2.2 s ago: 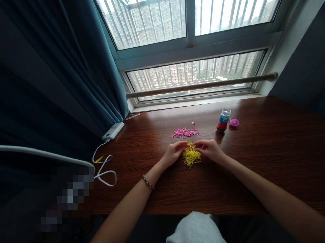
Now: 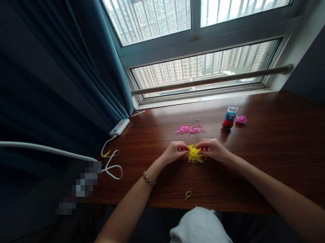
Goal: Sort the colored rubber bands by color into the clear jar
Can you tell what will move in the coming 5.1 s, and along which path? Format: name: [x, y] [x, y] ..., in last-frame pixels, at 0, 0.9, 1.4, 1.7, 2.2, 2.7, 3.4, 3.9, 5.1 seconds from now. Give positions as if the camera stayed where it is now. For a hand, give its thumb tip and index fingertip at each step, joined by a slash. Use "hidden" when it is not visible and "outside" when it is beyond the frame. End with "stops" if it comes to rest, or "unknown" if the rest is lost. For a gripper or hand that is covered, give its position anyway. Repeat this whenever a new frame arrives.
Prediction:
pile of yellow rubber bands: [195, 155] [196, 155] [196, 155] [196, 155] [196, 155] [196, 155] [190, 129] [186, 131] [186, 133]
pile of pink rubber bands: [190, 130] [190, 130] [191, 129] [191, 128] [191, 130] [188, 130] [192, 127] [184, 128] [185, 129]
single yellow rubber band: [188, 195] [193, 176] hidden hidden hidden hidden hidden hidden hidden
left hand: [190, 152]/[190, 152] [193, 178]/[193, 180] [182, 132]/[177, 129] [187, 129]/[186, 126] [188, 129]/[188, 126] [186, 146]/[185, 125] [186, 129]/[186, 126] [174, 127]/[177, 123] [181, 128]/[182, 124]
right hand: [199, 152]/[197, 150] [202, 143]/[202, 144] [201, 132]/[203, 129] [193, 124]/[193, 123] [195, 123]/[193, 125] [190, 147]/[189, 131] [193, 125]/[192, 122] [182, 136]/[181, 135] [190, 132]/[186, 130]

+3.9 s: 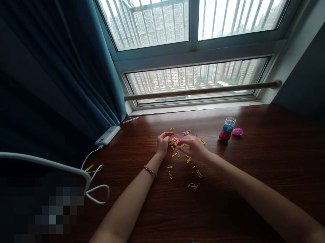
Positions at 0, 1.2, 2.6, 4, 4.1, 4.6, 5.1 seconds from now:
pile of yellow rubber bands: [182, 144] [182, 145] [192, 145] stops
left hand: [169, 138]/[172, 134] [176, 139]/[177, 135] [172, 139]/[174, 138] [177, 152]/[178, 152] [172, 149]/[173, 148] [174, 151]/[177, 151] [173, 149]/[173, 147]
right hand: [178, 150]/[177, 149] [186, 145]/[182, 143] [195, 137]/[191, 137] [204, 145]/[202, 144] [204, 146]/[200, 144] [205, 143]/[205, 141] [199, 149]/[198, 149]

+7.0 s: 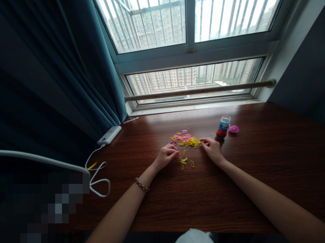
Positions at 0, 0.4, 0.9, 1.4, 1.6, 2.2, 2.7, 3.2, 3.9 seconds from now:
left hand: [179, 152]/[180, 157] [179, 151]/[182, 151] [180, 153]/[182, 147] [179, 152]/[181, 147] [180, 153]/[182, 148] [179, 152]/[180, 153] [179, 150]/[182, 149] [182, 153]/[183, 147] [178, 151]/[179, 151]
right hand: [202, 142]/[200, 141] [194, 152]/[191, 152] [199, 146]/[196, 147] [200, 146]/[197, 142] [201, 144]/[198, 141] [199, 143]/[196, 141] [195, 148]/[191, 147] [198, 147]/[196, 146] [200, 145]/[195, 143]

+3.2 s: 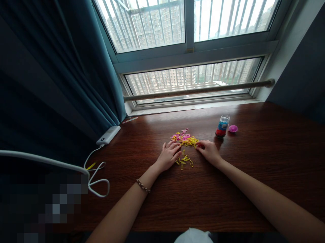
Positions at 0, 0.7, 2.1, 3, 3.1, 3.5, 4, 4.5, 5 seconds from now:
left hand: [181, 153]/[183, 147] [177, 151]/[178, 151] [182, 155]/[183, 147] [179, 151]/[181, 149] [179, 152]/[180, 154] [178, 151]/[178, 150] [180, 154]/[184, 150] [183, 155]/[185, 149] [186, 160]/[189, 149]

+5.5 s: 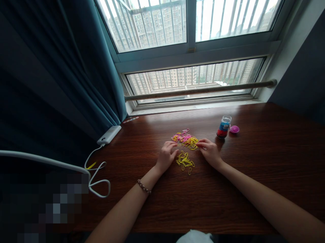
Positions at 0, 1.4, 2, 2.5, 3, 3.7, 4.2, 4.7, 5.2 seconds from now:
left hand: [179, 150]/[179, 146] [175, 145]/[175, 139] [171, 143]/[172, 142] [173, 142]/[173, 139] [170, 142]/[168, 141] [172, 142]/[175, 143] [176, 143]/[177, 138] [171, 142]/[174, 140] [170, 144]/[175, 153]

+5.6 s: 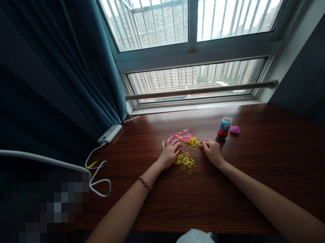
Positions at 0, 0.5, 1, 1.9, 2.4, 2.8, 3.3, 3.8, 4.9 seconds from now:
left hand: [182, 148]/[184, 144] [183, 148]/[184, 143] [183, 149]/[184, 143] [178, 145]/[178, 138] [178, 152]/[173, 160] [178, 148]/[180, 153] [181, 147]/[184, 145] [182, 149]/[185, 145] [175, 147]/[175, 158]
right hand: [202, 141]/[199, 145] [202, 141]/[199, 144] [200, 144]/[195, 145] [203, 141]/[198, 145] [201, 142]/[198, 143] [203, 140]/[199, 143] [200, 143]/[197, 149] [197, 145]/[195, 153] [199, 143]/[195, 147]

